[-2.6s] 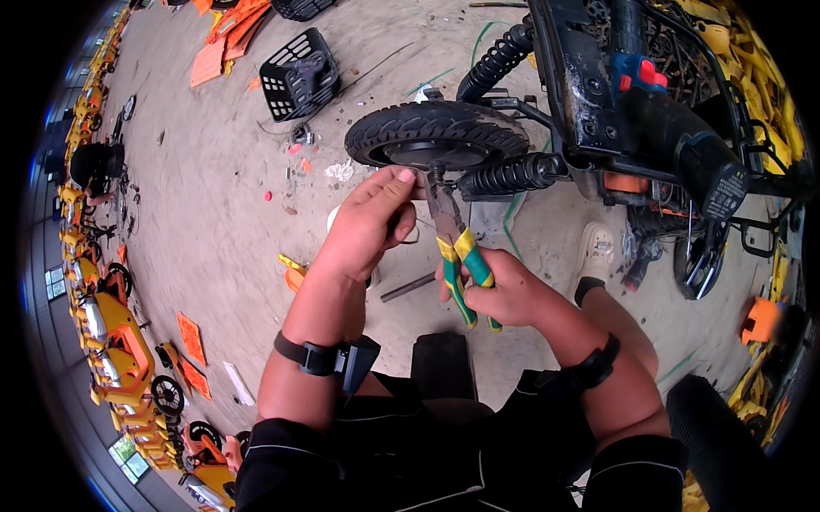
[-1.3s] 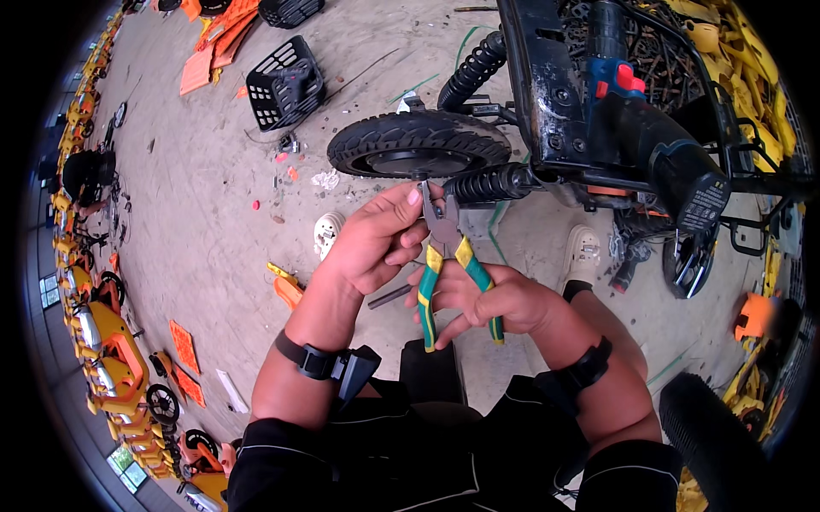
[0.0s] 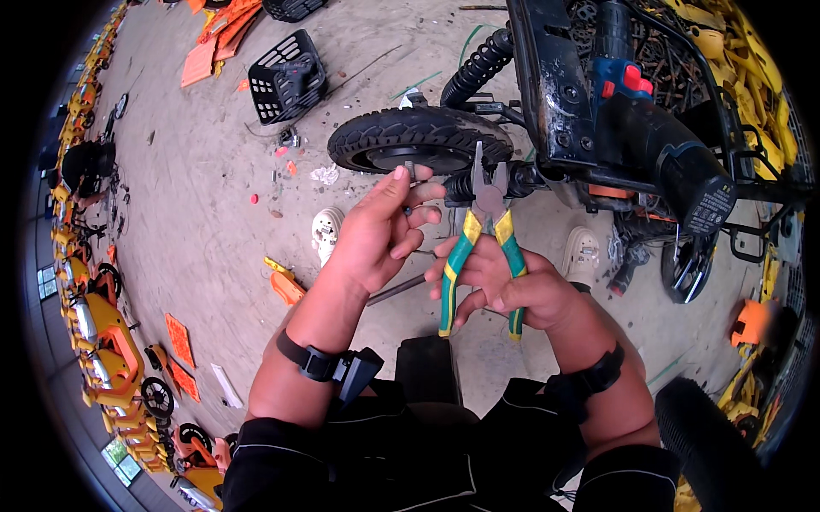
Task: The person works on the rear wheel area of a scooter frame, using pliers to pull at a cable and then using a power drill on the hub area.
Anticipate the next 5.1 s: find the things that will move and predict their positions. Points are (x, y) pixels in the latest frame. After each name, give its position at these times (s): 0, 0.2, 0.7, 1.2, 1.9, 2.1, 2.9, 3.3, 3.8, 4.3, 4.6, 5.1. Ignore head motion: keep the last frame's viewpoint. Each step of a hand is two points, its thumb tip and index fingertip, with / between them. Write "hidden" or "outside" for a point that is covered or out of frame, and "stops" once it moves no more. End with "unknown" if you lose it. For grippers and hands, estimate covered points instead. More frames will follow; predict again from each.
green and yellow pliers: (487, 224) (474, 227) (480, 213) (472, 223) (455, 227) (460, 230) (497, 230) (512, 236) (501, 232) (476, 220) (471, 215) (468, 221)
thin black cable: (422, 251) (421, 234) (400, 243) (429, 234) (425, 227) (427, 227) (468, 245) (489, 254) (475, 249) (446, 230) (437, 221) (434, 220)
left hand: (395, 168)/(424, 173) (423, 194)/(434, 210) (395, 201)/(406, 177) (398, 170)/(412, 170) (410, 171)/(419, 163) (420, 169)/(425, 173) (470, 179)/(469, 202) (485, 182)/(488, 202) (473, 185)/(473, 198) (443, 185)/(448, 189) (441, 184)/(442, 181) (434, 190)/(435, 190)
right hand: (499, 303)/(440, 248) (488, 301)/(437, 250) (485, 278)/(455, 229) (478, 286)/(450, 242) (462, 283)/(447, 240) (474, 272)/(477, 218) (504, 270)/(525, 219) (514, 273)/(539, 222) (509, 261)/(529, 213) (488, 252)/(503, 202) (485, 247)/(498, 196) (482, 245)/(496, 199)

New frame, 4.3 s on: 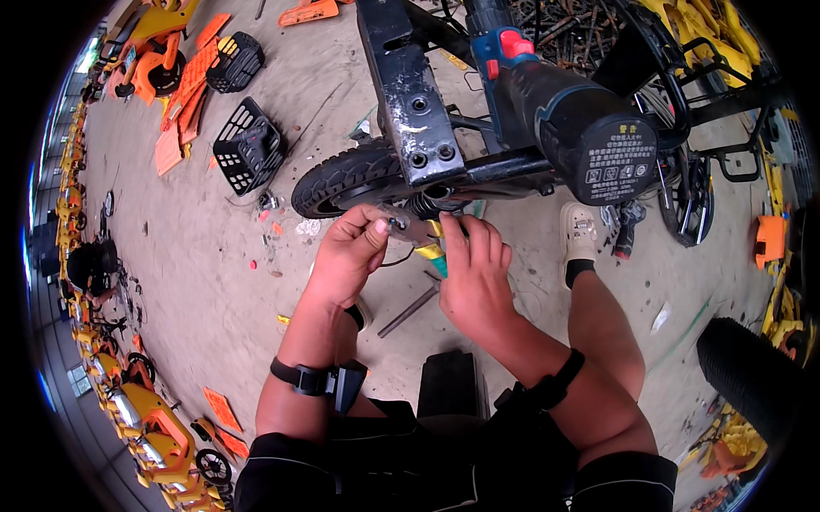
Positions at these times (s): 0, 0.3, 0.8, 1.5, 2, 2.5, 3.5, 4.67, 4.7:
green and yellow pliers: (429, 241) (424, 237) (421, 243) (421, 246) (418, 251) (409, 252) (404, 253) (543, 243) (551, 237)
thin black cable: (401, 260) (393, 254) (388, 251) (387, 256) (390, 257) (382, 259) (374, 264) (435, 272) (434, 271)
left hand: (384, 219)/(391, 221) (382, 219)/(384, 215) (378, 226)/(380, 226) (378, 227)/(378, 230) (377, 223)/(381, 225) (367, 232)/(364, 223) (365, 223)/(363, 220) (442, 241)/(438, 234) (440, 243)/(435, 235)
right hand: (453, 267)/(449, 216) (447, 263)/(441, 212) (443, 262)/(439, 216) (451, 263)/(444, 221) (427, 300)/(408, 264) (415, 303)/(394, 261) (416, 301)/(397, 264) (529, 248)/(530, 245) (536, 244)/(538, 241)

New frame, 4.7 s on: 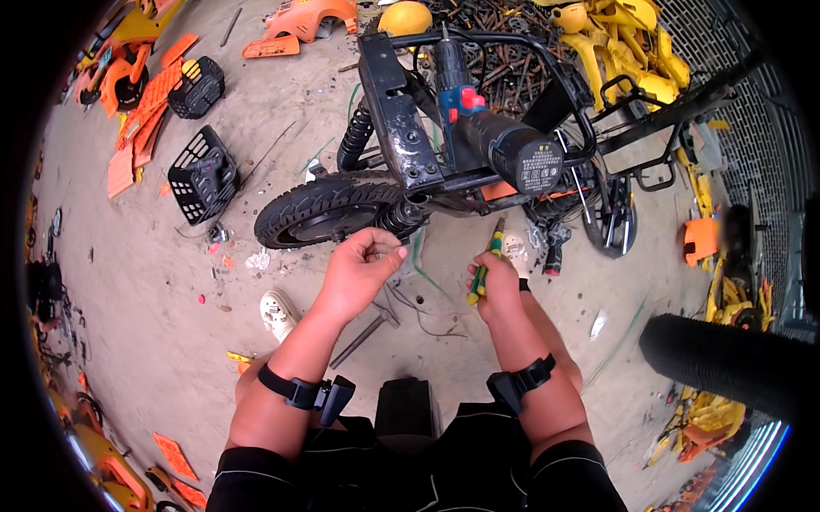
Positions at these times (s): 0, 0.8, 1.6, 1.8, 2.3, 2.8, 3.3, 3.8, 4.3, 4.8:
green and yellow pliers: (489, 255) hidden (485, 170) stops
blue cordless drill: (477, 118) (477, 118) (477, 118) (474, 111) (459, 82) outside (403, 342) (404, 308) (411, 302) (425, 317)
thin black cable: (388, 292) (376, 303) (376, 303) (376, 303) (376, 303) (376, 303) (376, 303) (352, 291) (325, 278) (330, 288)
left hand: (404, 254)/(399, 249) (387, 269)/(379, 263) (351, 245)/(344, 242) (338, 232)/(333, 231) (295, 231)/(293, 231) (304, 220)/(302, 217) (295, 225)/(295, 222) (322, 231)/(328, 229) (307, 232)/(313, 218) (299, 261)/(305, 247)
right hand: (479, 258)/(480, 256) (495, 185)/(506, 165) (571, 139)/(571, 123) (501, 98)/(520, 79) (495, 142)/(503, 94) (556, 56)/outside (402, 392)/(378, 351) (399, 342)/(361, 339) (400, 347)/(366, 334) (426, 378)/(383, 359)

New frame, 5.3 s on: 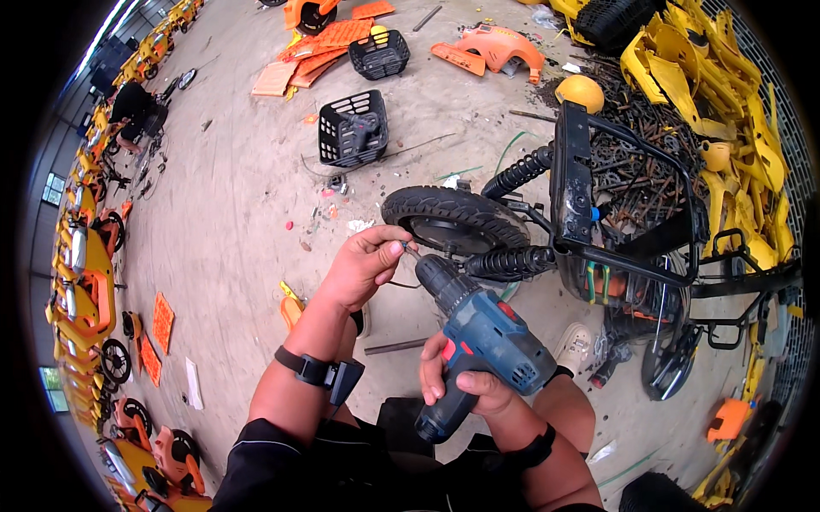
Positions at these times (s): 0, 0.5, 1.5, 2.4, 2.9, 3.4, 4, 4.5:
blue cordless drill: (483, 339) (486, 326) (512, 320) (539, 316) (531, 327) stops
thin black cable: (404, 285) (407, 275) (427, 275) (450, 275) (456, 280) (454, 286) stops
left hand: (399, 245)/(406, 238) (409, 235)/(413, 229) (437, 230)/(442, 224) (456, 210)/(470, 214) (462, 213)/(474, 210) (458, 214)/(473, 221) (456, 217)/(474, 225) (459, 222)/(469, 232)
right hand: (463, 383)/(428, 354) (465, 365)/(431, 340) (493, 349)/(472, 310) (520, 328)/(508, 300) (506, 338)/(501, 304) (499, 340)/(498, 307) (503, 344)/(501, 308) (500, 347)/(498, 313)

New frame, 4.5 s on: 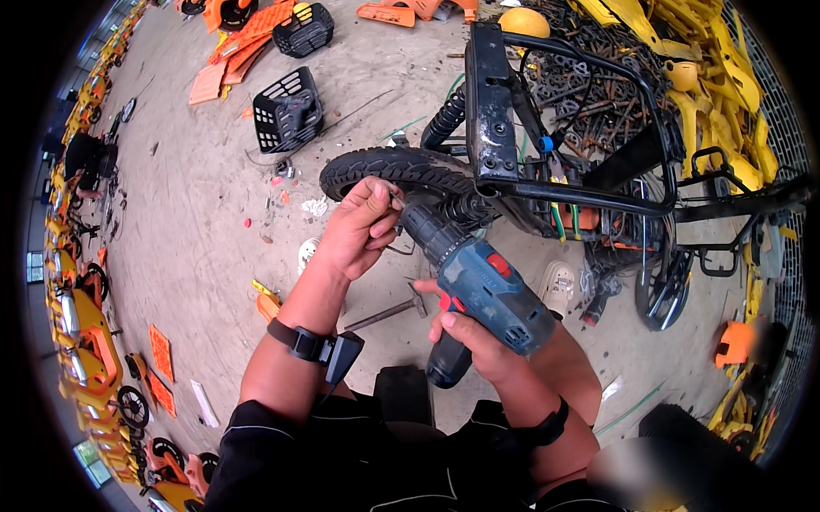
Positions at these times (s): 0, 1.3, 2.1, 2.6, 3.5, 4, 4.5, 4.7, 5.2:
blue cordless drill: (482, 288) (460, 289) (465, 273) (457, 288) (454, 284) (452, 258) (432, 251) (435, 246) (406, 263)
thin black cable: (401, 251) (381, 245) (386, 247) (381, 252) (383, 224) (382, 209) (392, 241) (396, 254) (408, 287)
left hand: (377, 183)/(391, 191) (397, 197)/(389, 205) (366, 183)/(379, 194) (359, 184)/(379, 199) (374, 162)/(386, 174) (385, 140)/(397, 156) (393, 132)/(396, 139) (388, 133)/(396, 134) (374, 136)/(380, 141)
right hand: (445, 315)/(437, 276) (446, 315)/(446, 262) (433, 302)/(426, 271) (427, 318)/(419, 285) (430, 312)/(445, 245) (437, 277)/(443, 234) (417, 279)/(423, 247) (420, 273)/(428, 240) (407, 285)/(415, 229)

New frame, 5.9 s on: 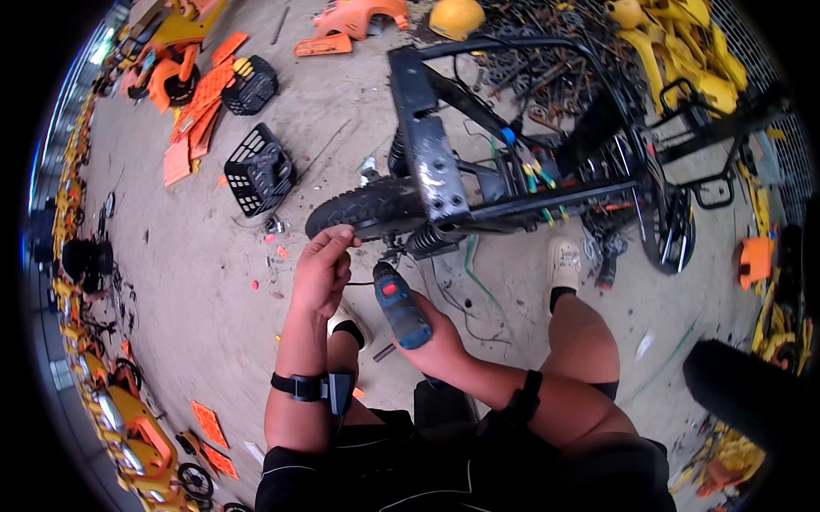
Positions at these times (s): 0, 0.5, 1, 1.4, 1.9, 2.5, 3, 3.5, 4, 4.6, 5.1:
blue cordless drill: (401, 307) (406, 306) (505, 287) (687, 238) (466, 127) (430, 148) stops
thin black cable: (360, 283) (360, 283) (360, 283) (360, 283) (360, 283) (360, 283) (360, 283) (451, 346) (422, 289) (416, 273) (425, 266)
left hand: (343, 231)/(349, 231) (353, 245)/(357, 248) (405, 265)/(401, 260) (395, 247)/(395, 242) (378, 246)/(380, 240) (386, 244)/(386, 236) (397, 271)/(399, 265) (421, 266)/(427, 260) (416, 263)/(415, 260) (405, 256)/(411, 257) (416, 254)/(415, 267)
right hand: (395, 333)/(401, 294) (403, 332)/(414, 301) (492, 289)/(491, 288) (645, 244)/(661, 227) (484, 176)/(483, 75) (475, 204)/(486, 125) (436, 313)/(442, 279) (414, 313)/(407, 311) (423, 292)/(415, 297) (429, 276)/(416, 284) (440, 268)/(430, 273)

